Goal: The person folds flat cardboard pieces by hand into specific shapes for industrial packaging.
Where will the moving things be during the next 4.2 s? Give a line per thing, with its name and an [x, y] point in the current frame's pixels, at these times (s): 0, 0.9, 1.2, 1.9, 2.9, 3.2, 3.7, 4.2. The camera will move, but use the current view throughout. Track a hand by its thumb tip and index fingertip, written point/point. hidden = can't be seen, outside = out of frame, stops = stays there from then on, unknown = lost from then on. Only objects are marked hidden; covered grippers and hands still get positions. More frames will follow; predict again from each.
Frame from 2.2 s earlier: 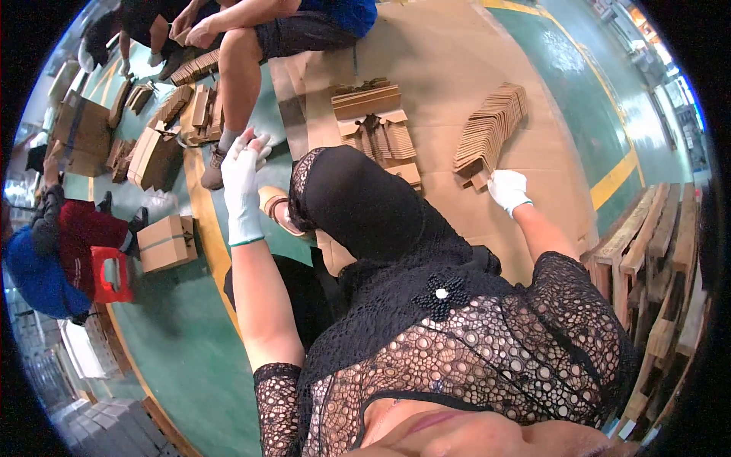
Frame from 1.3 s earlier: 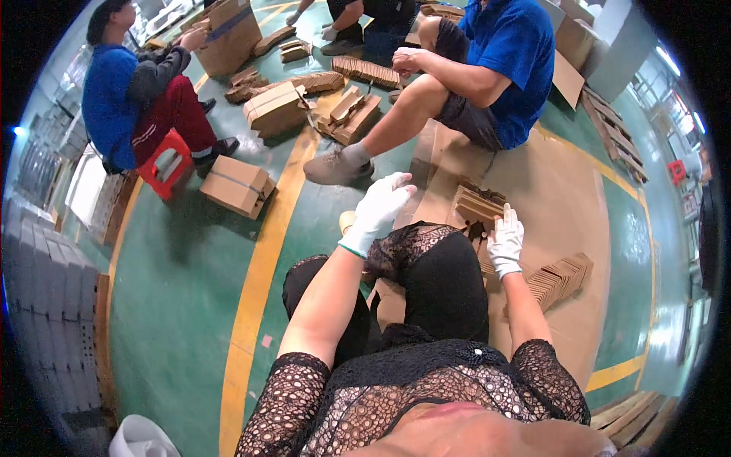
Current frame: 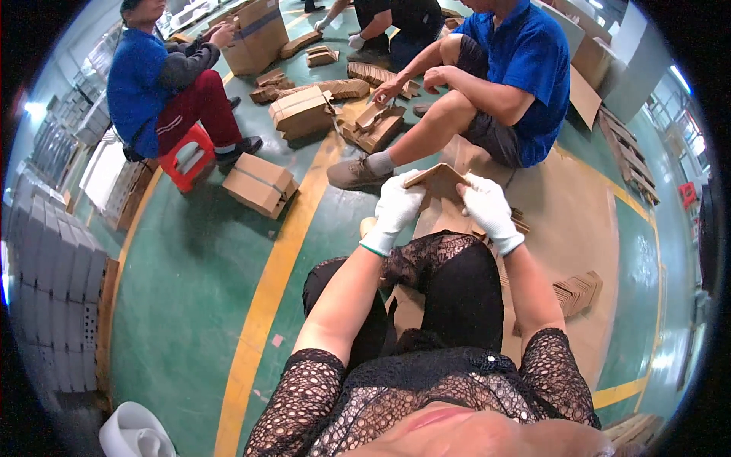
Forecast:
brown cardboard corner piece: [439, 178] [420, 173] [415, 173] [453, 186] [529, 328] [530, 326] [555, 289] [555, 289]
left hand: [423, 187]/[427, 178] [420, 185]/[421, 175] [415, 181]/[413, 174] [438, 193]/[442, 181] [430, 194]/[427, 184] [428, 193]/[425, 182] [430, 198]/[429, 189] [430, 203]/[426, 193]
right hand: [460, 186]/[455, 183] [448, 184]/[446, 169] [442, 184]/[440, 167] [472, 199]/[479, 199] [526, 339]/[528, 344] [528, 335]/[534, 341] [530, 316]/[539, 298] [541, 311]/[549, 295]

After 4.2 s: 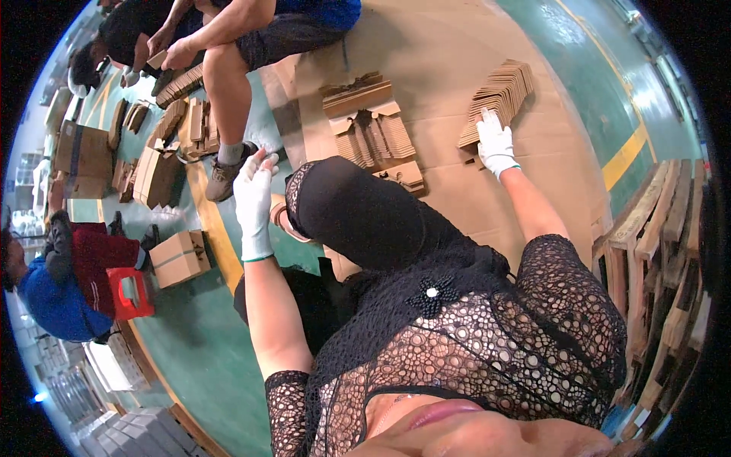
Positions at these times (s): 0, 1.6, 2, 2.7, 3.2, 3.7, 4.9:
brown cardboard corner piece: [358, 101] [347, 101] [344, 107] [228, 148] [210, 163] [208, 167] [339, 109]
left hand: [267, 160]/[263, 151] [248, 157]/[246, 147] [267, 160]/[263, 148] [239, 161]/[240, 148] [231, 160]/[232, 151] [227, 166]/[222, 155] [274, 157]/[256, 137]
right hand: [482, 140]/[478, 119] [379, 115]/[369, 89] [370, 110]/[371, 105] [269, 111]/[262, 107] [253, 141]/[236, 129] [247, 150]/[236, 133] [372, 123]/[384, 130]

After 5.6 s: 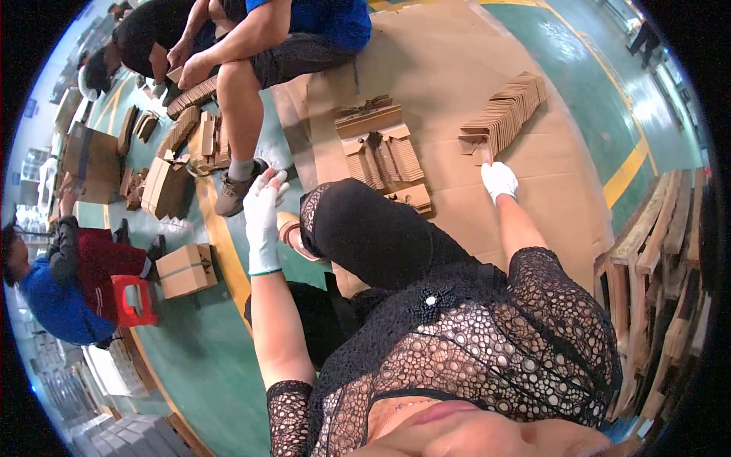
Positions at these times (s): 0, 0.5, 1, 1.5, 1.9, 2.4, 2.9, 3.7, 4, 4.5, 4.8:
brown cardboard corner piece: [369, 121] [369, 121] [369, 121] [369, 121] [359, 121] [273, 155] [238, 163] [227, 179] [260, 165] [462, 148] [471, 148]
left hand: [271, 177]/[269, 168] [272, 183]/[270, 176] [273, 185]/[269, 177] [280, 181]/[278, 172] [285, 177]/[279, 161] [259, 186]/[265, 176] [244, 176]/[246, 170] [244, 182]/[241, 174] [259, 177]/[243, 155] [265, 173]/[256, 163] [262, 175]/[256, 167]
right hand: [487, 161]/[494, 169] [485, 139]/[496, 116] [483, 136]/[487, 115] [392, 131]/[379, 106] [385, 119]/[373, 108] [300, 121]/[292, 121] [244, 156]/[247, 148] [237, 171]/[231, 163] [287, 155]/[293, 145] [476, 158]/[483, 162] [486, 156]/[492, 165]

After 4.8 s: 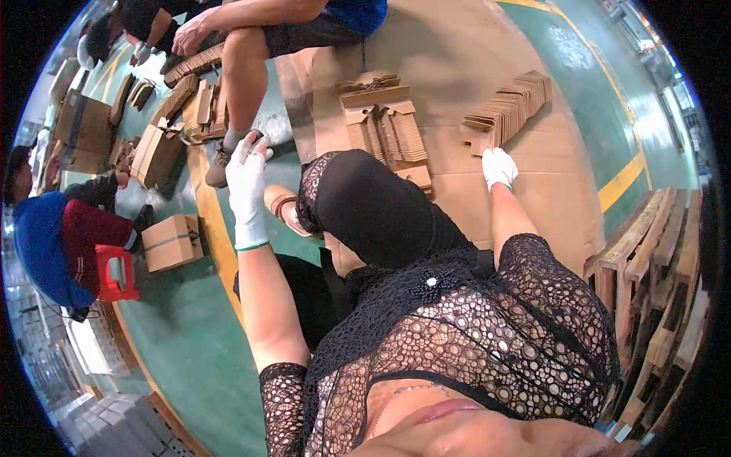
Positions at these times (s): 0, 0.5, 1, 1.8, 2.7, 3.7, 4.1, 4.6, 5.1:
brown cardboard corner piece: [376, 97] [376, 97] [376, 97] [368, 103] [205, 159] [224, 151] [439, 134] [464, 134] [468, 134]
left hand: [263, 143]/[256, 135] [264, 146]/[258, 136] [264, 148]/[261, 137] [275, 145]/[268, 131] [240, 147]/[243, 136] [240, 149]/[236, 134] [257, 151]/[250, 139] [251, 154]/[251, 145] [258, 155]/[254, 146]
right hand: [488, 147]/[493, 156] [485, 149]/[498, 152] [488, 126]/[494, 108] [397, 100]/[398, 91] [262, 110]/[258, 103] [282, 134]/[292, 126] [452, 149]/[457, 153] [477, 146]/[481, 155] [481, 147]/[486, 157]

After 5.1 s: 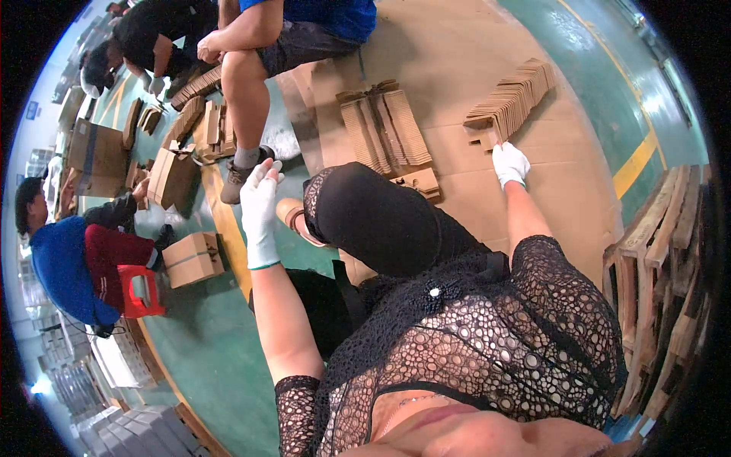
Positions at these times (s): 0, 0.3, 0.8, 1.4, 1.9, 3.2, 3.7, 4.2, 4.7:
small stack of flat cardboard pieces: [417, 184] [417, 184] [396, 192] [388, 198] [395, 195] [392, 142] [394, 116] [400, 112] [364, 129]
left hand: [274, 170]/[269, 161] [279, 174]/[276, 165] [271, 196]/[267, 186] [221, 237]/[218, 224] [254, 224]/[251, 213] [254, 230]/[250, 219] [276, 201]/[270, 187] [275, 203]/[270, 189] [280, 205]/[277, 193]
right hand: [497, 142]/[502, 151] [491, 144]/[497, 152] [427, 201]/[416, 182] [406, 204]/[389, 182] [409, 186]/[394, 172] [398, 126]/[397, 129] [407, 111]/[405, 114] [408, 112]/[405, 113] [403, 113]/[396, 126]

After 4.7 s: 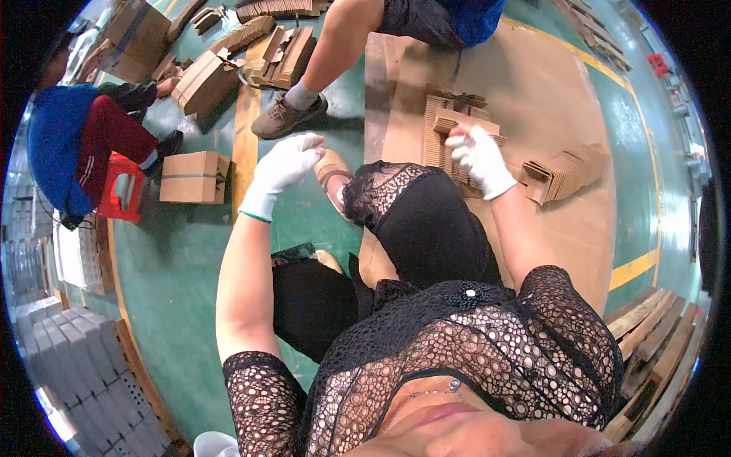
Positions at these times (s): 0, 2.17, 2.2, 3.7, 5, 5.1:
brown cardboard corner piece: hidden [275, 119] [270, 119] [266, 119] [472, 155] [508, 179]
left hand: [320, 153]/[319, 140] [258, 138]/[261, 126] [252, 137]/[254, 126] [268, 131]/[267, 121] [354, 110]/[343, 83] [364, 113]/[355, 89]
right hand: [466, 125]/[454, 133] [315, 96]/[313, 89] [301, 102]/[303, 94] [298, 116]/[287, 104] [495, 173]/[500, 184] [521, 194]/[522, 204]

